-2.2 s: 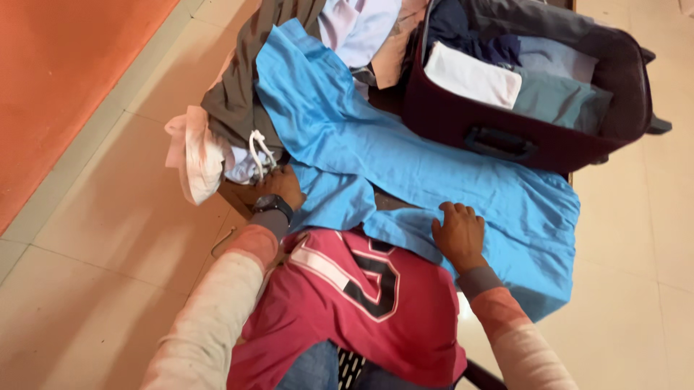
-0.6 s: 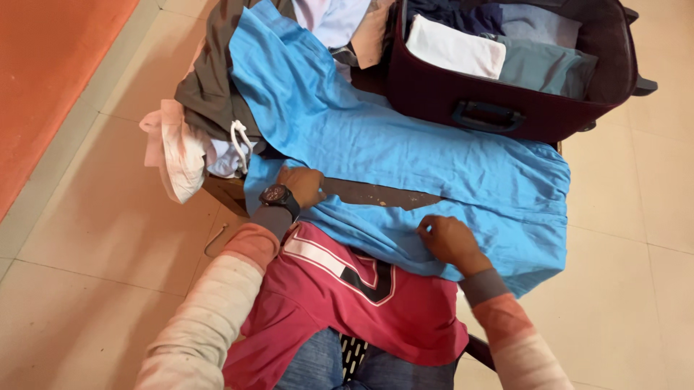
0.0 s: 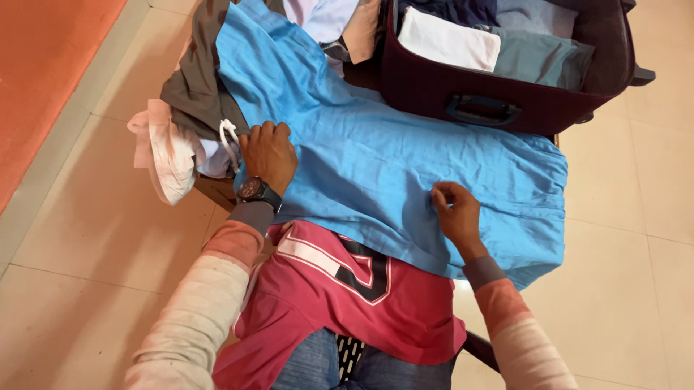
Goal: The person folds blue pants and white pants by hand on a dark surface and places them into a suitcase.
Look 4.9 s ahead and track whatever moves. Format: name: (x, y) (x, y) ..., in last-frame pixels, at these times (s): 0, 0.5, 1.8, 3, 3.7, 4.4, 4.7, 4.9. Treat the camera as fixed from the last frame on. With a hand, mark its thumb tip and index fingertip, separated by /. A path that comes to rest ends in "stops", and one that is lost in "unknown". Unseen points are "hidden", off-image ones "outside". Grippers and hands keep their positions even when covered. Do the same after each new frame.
blue pants: (390, 173) (389, 172) (388, 150) (387, 135) (390, 146) (401, 145) stops
left hand: (288, 144)/(288, 137) (303, 189)/(293, 169) (336, 157)/(326, 125) (316, 135)/(314, 111) (277, 165)/(267, 159) (352, 178)/(323, 170) (336, 174)/(327, 168) (283, 133)/(276, 113)
right hand: (432, 195)/(434, 192) (433, 218)/(444, 198) (430, 177)/(449, 148) (429, 153)/(446, 124) (410, 226)/(411, 216) (374, 215)/(377, 199) (359, 235)/(365, 195) (349, 255)/(346, 204)

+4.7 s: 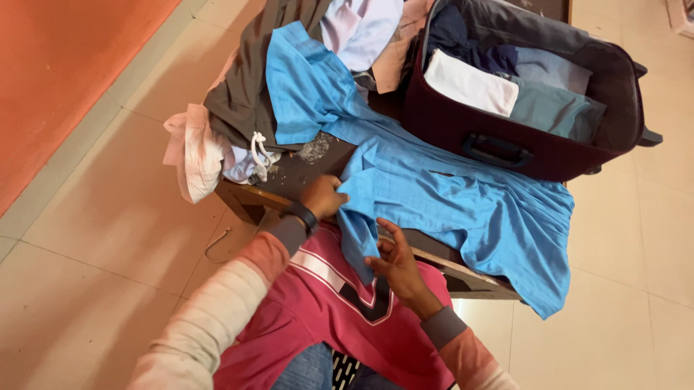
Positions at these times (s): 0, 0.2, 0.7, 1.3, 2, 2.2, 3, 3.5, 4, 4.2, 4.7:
blue pants: (412, 179) (411, 183) (402, 181) (395, 203) (394, 203) (393, 202) (398, 192) (397, 191) (395, 192) (395, 192) (393, 204)
left hand: (348, 198)/(340, 191) (303, 154)/(298, 135) (317, 170)/(320, 163) (305, 201)/(302, 188) (353, 202)/(348, 192) (358, 182)/(363, 170) (352, 196)/(353, 190) (344, 204)/(344, 195) (340, 212)/(348, 204) (345, 211)/(349, 203) (350, 165)/(346, 158)
right hand: (366, 261)/(375, 222) (356, 280)/(357, 230) (415, 255)/(419, 239) (447, 238)/(442, 246) (433, 250)/(438, 236) (432, 249)/(445, 222) (435, 252)/(454, 222) (439, 243)/(443, 240) (460, 244)/(463, 232) (479, 224)/(483, 219) (469, 249)/(482, 237)

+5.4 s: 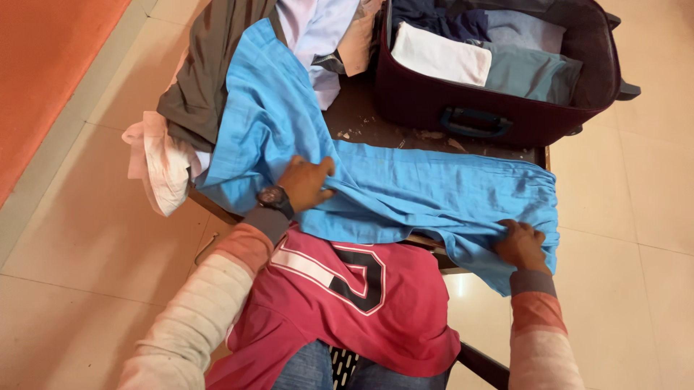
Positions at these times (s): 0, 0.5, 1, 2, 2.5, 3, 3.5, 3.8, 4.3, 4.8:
blue pants: (374, 190) (371, 190) (416, 35) (372, 178) (372, 177) (387, 172) (389, 171) (397, 175) (400, 191) (400, 191)
left hand: (333, 195)/(328, 174) (314, 188)/(308, 172) outside (347, 126)/(359, 99) (350, 139)/(355, 129) (342, 123)/(352, 100) (356, 122)/(364, 111) (321, 135)/(328, 123) (307, 168)/(288, 146) (304, 154)/(296, 147)
right hand: (496, 242)/(502, 223) (573, 207)/(572, 204) outside/(685, 87) (474, 219)/(492, 204) (520, 217)/(529, 207) (493, 228)/(525, 214) (497, 230)/(525, 217) (501, 228)/(529, 216) (500, 239)/(529, 221) (495, 241)/(528, 225)

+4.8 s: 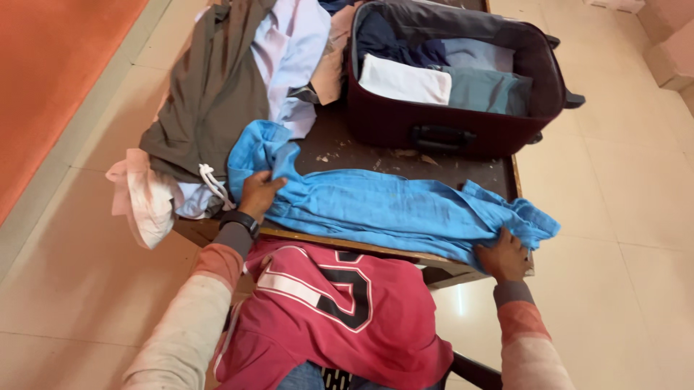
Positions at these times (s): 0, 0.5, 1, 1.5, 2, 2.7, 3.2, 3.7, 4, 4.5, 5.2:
blue pants: (380, 206) (354, 199) (383, 208) (370, 203) (309, 196) (373, 164) (367, 191) (381, 192) (378, 191) (366, 204) (398, 195)
left hand: (284, 178)/(276, 172) (226, 142)/(224, 138) (267, 181)/(228, 165) (285, 172)/(247, 152) (329, 209)/(326, 195) (273, 167)/(292, 159) (287, 194)/(269, 209) (296, 175)/(276, 148) (266, 196)/(261, 175) (286, 223)/(288, 176) (328, 214)/(328, 194)
right hand: (475, 246)/(505, 228) (471, 245)/(499, 227) (505, 242)/(544, 244) (486, 220)/(486, 214) (370, 243)/(369, 236) (533, 142)/(513, 110) (437, 208)/(433, 208) (410, 228)/(420, 218) (436, 203)/(445, 204) (492, 209)/(495, 203) (390, 215)/(389, 213)

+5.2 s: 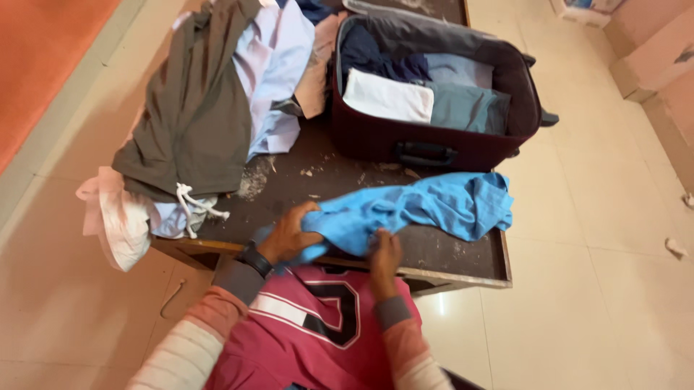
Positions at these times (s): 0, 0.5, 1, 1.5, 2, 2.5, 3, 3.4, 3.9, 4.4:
blue pants: (390, 211) (414, 249) (418, 148) (245, 98) (256, 114) stops
white folded pants: (388, 97) (388, 97) (388, 97) (388, 97) (388, 97) (388, 97) (408, 103) (407, 103) (408, 98) (412, 100)
left hand: (321, 237)/(320, 215) (321, 272)/(324, 253) (283, 215)/(301, 198) (200, 174)/(171, 151) (354, 174)/(350, 165) (403, 97)/(394, 93) (396, 112)/(385, 81) (397, 112)/(392, 99) (396, 95)/(379, 77) (393, 104)/(380, 88)
right hand: (383, 231)/(381, 229) (568, 226)/(547, 208) outside (335, 167)/(342, 143) (399, 212)/(415, 191) (400, 205)/(417, 185) stops

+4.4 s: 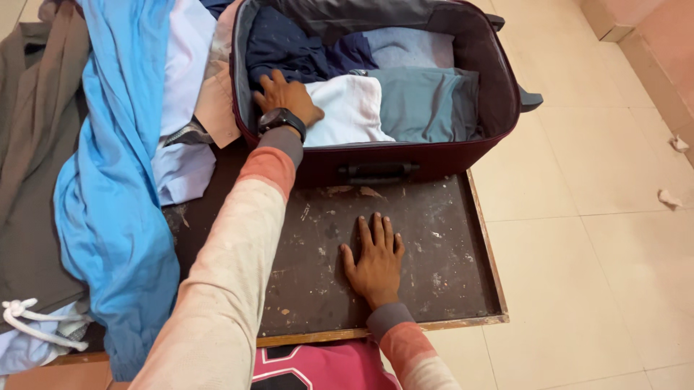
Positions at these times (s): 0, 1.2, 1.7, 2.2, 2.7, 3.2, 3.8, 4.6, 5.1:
white folded pants: (339, 110) (319, 145) (253, 279) (272, 281) (273, 288) (265, 289) (319, 281) (313, 286) (315, 285)
left hand: (318, 116)/(300, 95) (249, 171)/(263, 150) (222, 294)/(231, 277) (257, 312)/(242, 297) (258, 324)/(224, 300) (279, 357)/(287, 314) (239, 344)/(245, 338) (240, 346)/(243, 334) (234, 347)/(238, 340)
right hand: (346, 245)/(365, 216) (348, 261)/(365, 227) (345, 313)/(357, 281) (303, 346)/(324, 298) (332, 314)/(337, 288) (285, 352)/(309, 299) (421, 291)/(432, 273) (319, 344)/(332, 304) (367, 302)/(382, 276)

